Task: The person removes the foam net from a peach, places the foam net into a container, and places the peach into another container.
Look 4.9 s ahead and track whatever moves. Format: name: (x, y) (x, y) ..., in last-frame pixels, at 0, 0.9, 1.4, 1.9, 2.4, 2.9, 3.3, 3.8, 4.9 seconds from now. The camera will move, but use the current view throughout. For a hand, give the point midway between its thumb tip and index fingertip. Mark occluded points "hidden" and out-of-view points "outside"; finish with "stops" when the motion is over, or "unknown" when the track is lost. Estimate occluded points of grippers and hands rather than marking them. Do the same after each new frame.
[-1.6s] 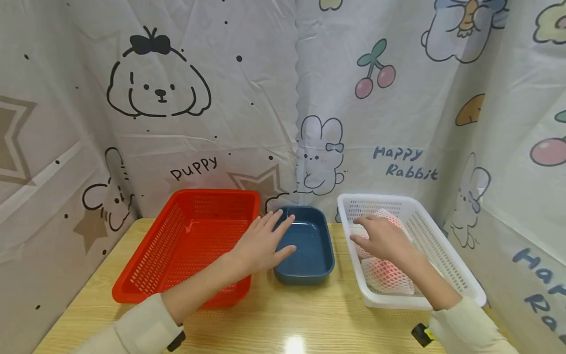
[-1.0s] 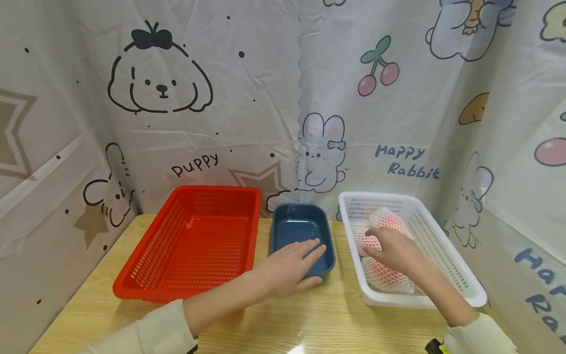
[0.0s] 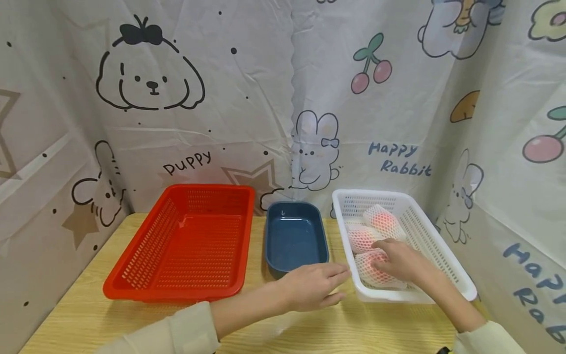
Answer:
pink peach: (375, 267) (375, 267) (375, 267) (375, 267) (375, 267) (375, 267) (374, 267) (373, 263) (374, 249)
white foam net: (374, 268) (374, 268) (374, 268) (374, 268) (373, 267) (373, 267) (372, 266) (371, 263) (372, 249)
left hand: (339, 280) (358, 292) (359, 289) (361, 286) (362, 286) (362, 286) (361, 287) (361, 287) (357, 284)
right hand: (362, 253) (361, 259) (359, 261) (361, 262) (363, 263) (365, 265) (363, 265) (359, 262) (364, 246)

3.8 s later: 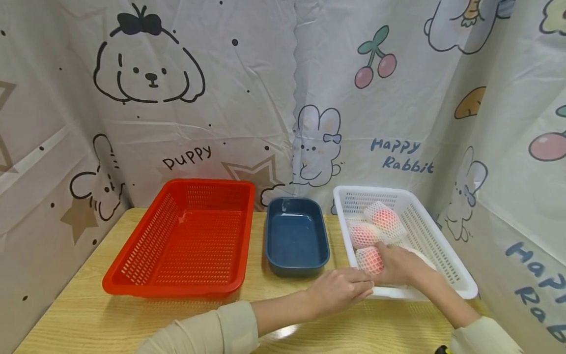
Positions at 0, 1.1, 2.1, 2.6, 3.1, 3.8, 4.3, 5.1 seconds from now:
pink peach: (374, 261) (376, 246) (369, 239) (362, 242) (352, 242) (344, 250) (340, 257) (329, 266)
white foam net: (372, 261) (373, 246) (365, 239) (358, 242) (347, 242) (339, 250) (335, 257) (325, 266)
left hand: (362, 285) (358, 281) (325, 267) (300, 264) (278, 264) (247, 276) (232, 285) (217, 291)
right hand: (359, 259) (365, 244) (359, 237) (352, 239) (342, 239) (333, 246) (332, 253) (321, 261)

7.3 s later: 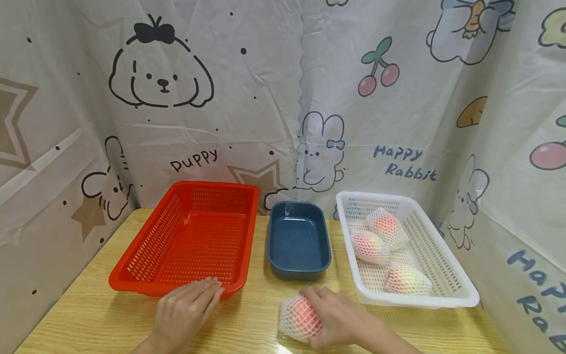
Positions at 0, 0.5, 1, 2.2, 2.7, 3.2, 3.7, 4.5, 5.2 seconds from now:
right hand: (300, 310) (295, 313) (294, 313) (298, 309) (308, 309) (315, 309) (308, 310) (298, 314) (290, 314)

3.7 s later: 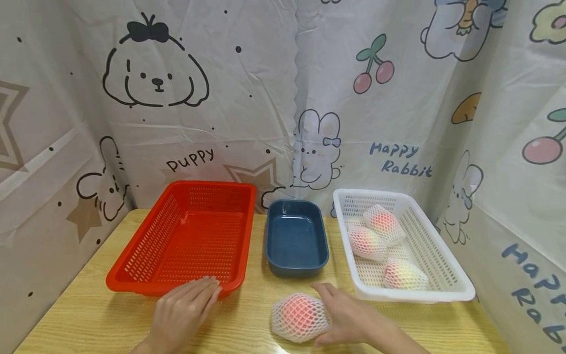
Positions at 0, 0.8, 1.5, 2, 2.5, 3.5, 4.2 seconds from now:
pink peach: (299, 317) (297, 317) (294, 318) (295, 314) (297, 297) (299, 278) (296, 276)
white foam net: (300, 318) (296, 318) (292, 318) (293, 315) (295, 298) (296, 278) (293, 277)
left hand: (216, 284) (217, 284) (217, 284) (217, 284) (217, 284) (234, 279) (259, 276)
right hand: (307, 307) (296, 311) (288, 312) (290, 307) (293, 291) (294, 275) (289, 274)

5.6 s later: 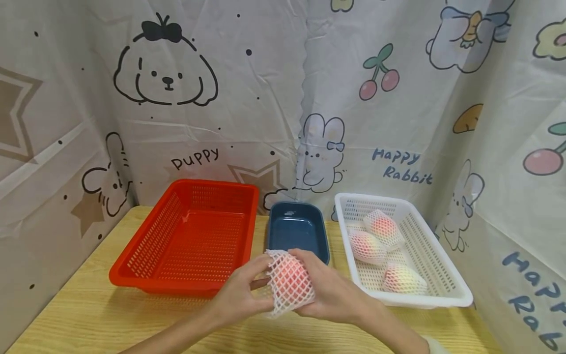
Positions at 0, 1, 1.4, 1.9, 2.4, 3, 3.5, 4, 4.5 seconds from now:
pink peach: (292, 280) (282, 284) (278, 282) (267, 276) (259, 268) (253, 263) (245, 259) (238, 257) (233, 257)
white foam net: (290, 281) (285, 285) (286, 281) (285, 271) (285, 262) (289, 254) (293, 245) (296, 240) (295, 237)
left hand: (277, 278) (273, 283) (274, 279) (267, 271) (260, 264) (253, 262) (245, 258) (240, 255) (235, 254)
right hand: (283, 276) (275, 275) (282, 273) (287, 267) (289, 259) (290, 246) (296, 239) (299, 236) (299, 234)

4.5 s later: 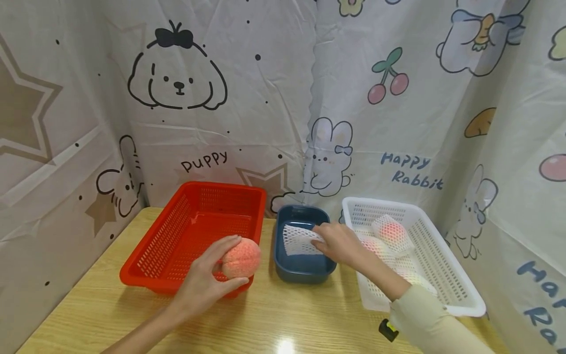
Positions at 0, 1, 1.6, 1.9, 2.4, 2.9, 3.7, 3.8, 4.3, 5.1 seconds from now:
pink peach: (240, 259) (229, 254) (224, 253) (222, 254) (222, 252) (220, 251) (217, 249) (217, 249) stops
white foam net: (302, 240) (298, 239) (293, 236) (290, 245) (292, 256) (293, 256) (305, 253) stops
left hand: (242, 256) (231, 251) (225, 250) stops
right hand: (306, 237) (303, 237) (297, 233) (297, 240) (297, 256) (291, 257) (292, 253) (291, 251) (282, 242) (256, 248)

